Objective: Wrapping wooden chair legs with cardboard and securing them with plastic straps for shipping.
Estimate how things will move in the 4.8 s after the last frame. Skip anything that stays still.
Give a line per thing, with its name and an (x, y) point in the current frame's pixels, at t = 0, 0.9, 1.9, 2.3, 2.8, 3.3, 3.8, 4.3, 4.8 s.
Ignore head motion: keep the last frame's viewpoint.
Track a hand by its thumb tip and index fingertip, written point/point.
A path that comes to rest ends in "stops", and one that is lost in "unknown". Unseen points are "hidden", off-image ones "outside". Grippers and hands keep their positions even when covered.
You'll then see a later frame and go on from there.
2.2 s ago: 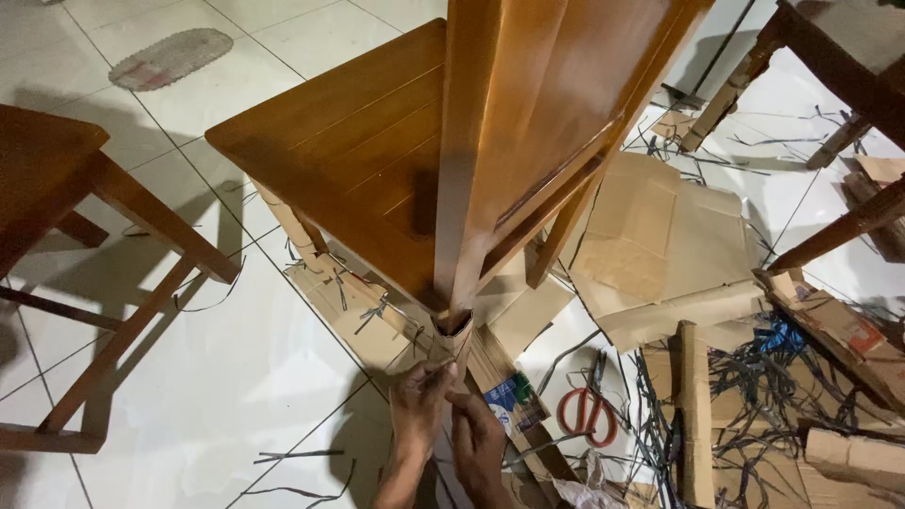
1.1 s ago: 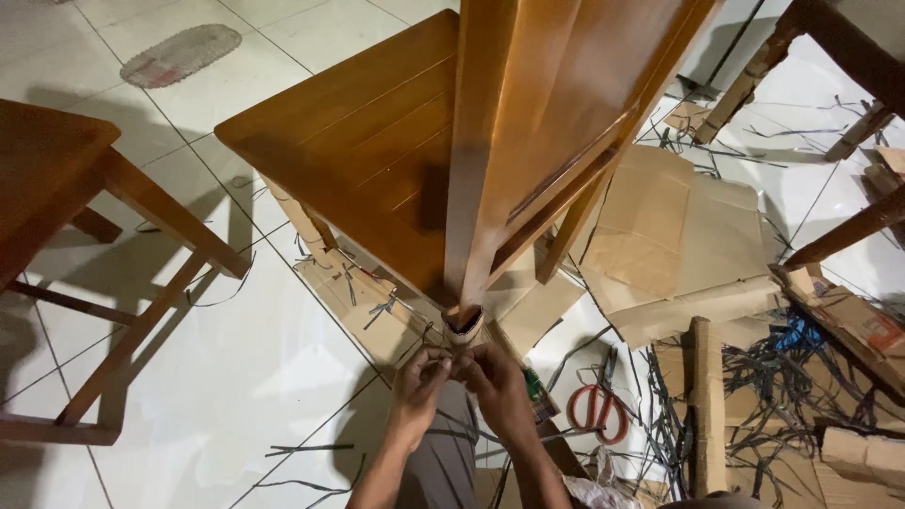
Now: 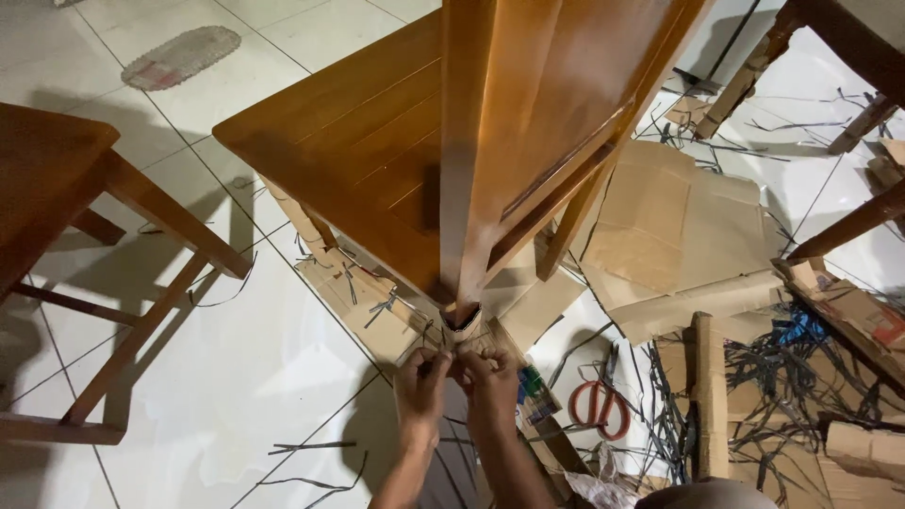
left hand: (446, 354)/(448, 368) (445, 354)/(448, 366) (435, 347)/(438, 358) (433, 322)/(434, 344) (435, 316)/(428, 337) (424, 314)/(422, 331) (419, 340)/(426, 375) (449, 366)/(452, 347) (448, 385)/(459, 371)
right hand: (461, 349)/(484, 354) (463, 347)/(462, 356) (486, 345)/(477, 350) (485, 337)/(485, 345) (490, 325)/(496, 346) (496, 333)/(501, 359) (491, 319)/(491, 340) (475, 340)/(467, 347) (455, 353)/(451, 349)

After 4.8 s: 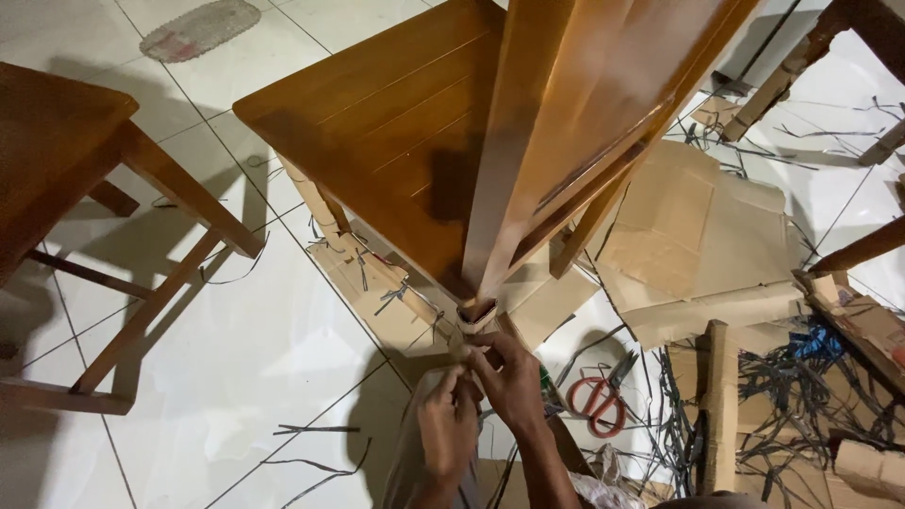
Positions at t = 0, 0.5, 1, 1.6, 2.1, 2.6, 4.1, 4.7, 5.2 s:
long black plastic strap: (468, 361) (470, 354) (469, 357) (462, 348) (464, 337) (466, 340) (465, 340) (473, 346) (476, 350)
left hand: (461, 381)/(472, 367) (469, 360)/(480, 348) (460, 360)/(467, 369) (451, 357)/(457, 354) (460, 333)/(463, 351) (459, 339)/(471, 344) (459, 345)/(463, 346) (451, 332)/(458, 332) (452, 333)/(463, 329)
right hand: (471, 349)/(467, 345) (471, 345)/(467, 350) (472, 346)/(469, 354) (463, 353)/(461, 344) (473, 349)/(468, 345) (478, 345)/(474, 346) (473, 346)/(470, 349) (485, 362)/(475, 361) (489, 370)/(478, 361)

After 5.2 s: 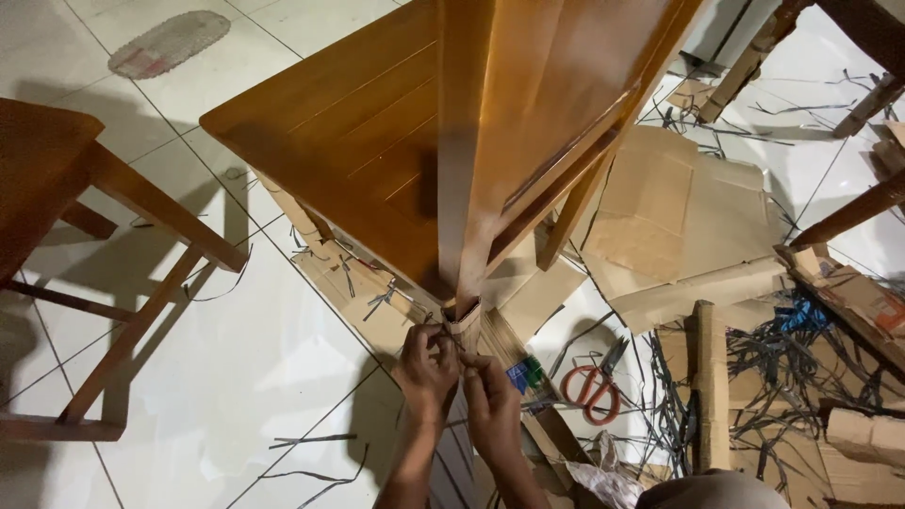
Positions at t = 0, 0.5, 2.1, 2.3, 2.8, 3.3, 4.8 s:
red-handled scissors: (595, 385) (595, 385) (589, 361) (581, 358) (532, 419) (488, 408) (581, 397)
long black plastic strap: (458, 352) (460, 357) (448, 360) (444, 360) (433, 356) (428, 357) (478, 436)
left hand: (434, 337)/(444, 332) (442, 340)/(439, 331) (449, 371)/(449, 383) (441, 368)/(450, 370) (433, 364)/(437, 375) (431, 365)/(436, 372) (439, 392)/(438, 411)
right hand: (472, 371)/(462, 363) (476, 378)/(469, 389) (579, 372)/(581, 374) (569, 366)/(568, 356) (537, 431)/(523, 398) (488, 412)/(490, 378) (572, 392)/(572, 395)

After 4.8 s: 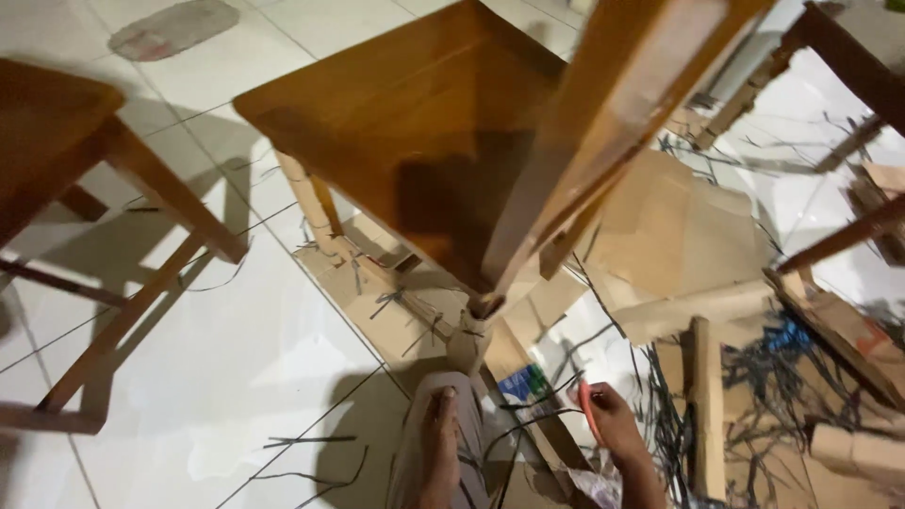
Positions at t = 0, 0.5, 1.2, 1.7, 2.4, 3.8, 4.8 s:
red-handled scissors: (585, 402) (593, 415) (592, 425) stops
long black plastic strap: (488, 436) (512, 411) (512, 437) (517, 418) (490, 367) (492, 358) (477, 358)
left hand: (450, 391)/(448, 410) (490, 402)/(496, 408) (461, 373)/(458, 369) (490, 334)/(460, 317) (488, 332)/(466, 319) (484, 340)/(462, 318) (477, 338)/(457, 300)
right hand: (578, 396)/(577, 399) (595, 429)/(603, 423) (561, 401)/(549, 395) (539, 377)/(529, 378) (487, 344)/(480, 338) (496, 337)/(490, 329) (459, 353)/(467, 334)

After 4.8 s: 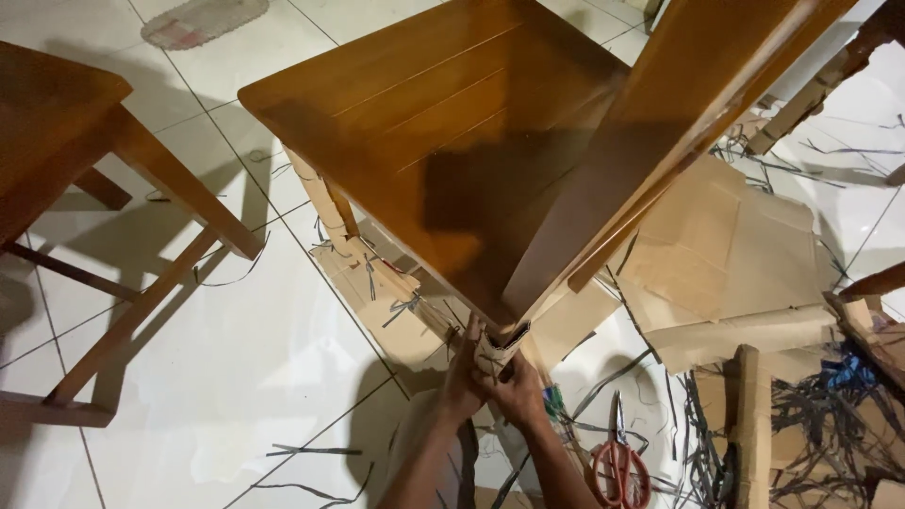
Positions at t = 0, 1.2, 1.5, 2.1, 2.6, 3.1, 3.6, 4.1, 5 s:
long black plastic strap: (498, 382) (483, 388) (481, 386) (481, 386) (485, 386) (474, 385) (490, 399) (493, 391) (484, 390)
left hand: (499, 359)/(479, 316) (474, 403)/(482, 384) (470, 399)/(475, 364) (473, 397)/(479, 368) (469, 354)/(477, 351) (465, 378)/(472, 382) (470, 380)/(460, 393) (469, 389)/(471, 386) (471, 382)/(474, 404)
right hand: (478, 375)/(488, 353) (478, 376)/(497, 359) (477, 378)/(492, 351) (497, 377)/(488, 342) (479, 370)/(482, 343) (483, 384)/(492, 356) (513, 399)/(508, 386) (522, 362)/(518, 361) (490, 415)/(489, 394)

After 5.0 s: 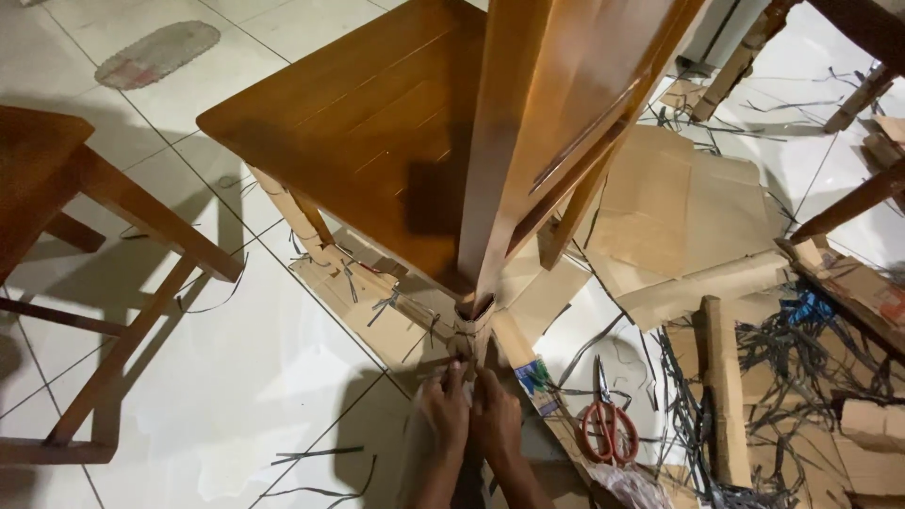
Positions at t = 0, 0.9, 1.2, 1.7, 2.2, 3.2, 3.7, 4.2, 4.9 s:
long black plastic strap: (468, 369) (468, 394) (464, 377) (465, 386) (494, 400) (484, 379) (477, 375) (475, 385) (468, 383)
left hand: (455, 364)/(461, 384) (468, 374)/(472, 392) (453, 394)/(464, 375) (460, 399)/(471, 378) (472, 376)/(478, 381) (473, 366)/(475, 380) (467, 374)/(470, 378) (463, 369)/(466, 380) (464, 384)/(469, 380)
right hand: (476, 391)/(473, 372) (477, 431)/(466, 422) (468, 371)/(468, 370) (474, 380)/(479, 390) (527, 445)/(533, 449) (498, 391)/(499, 373) (489, 380)/(480, 376) (489, 409)/(475, 390) (485, 389)/(469, 373)

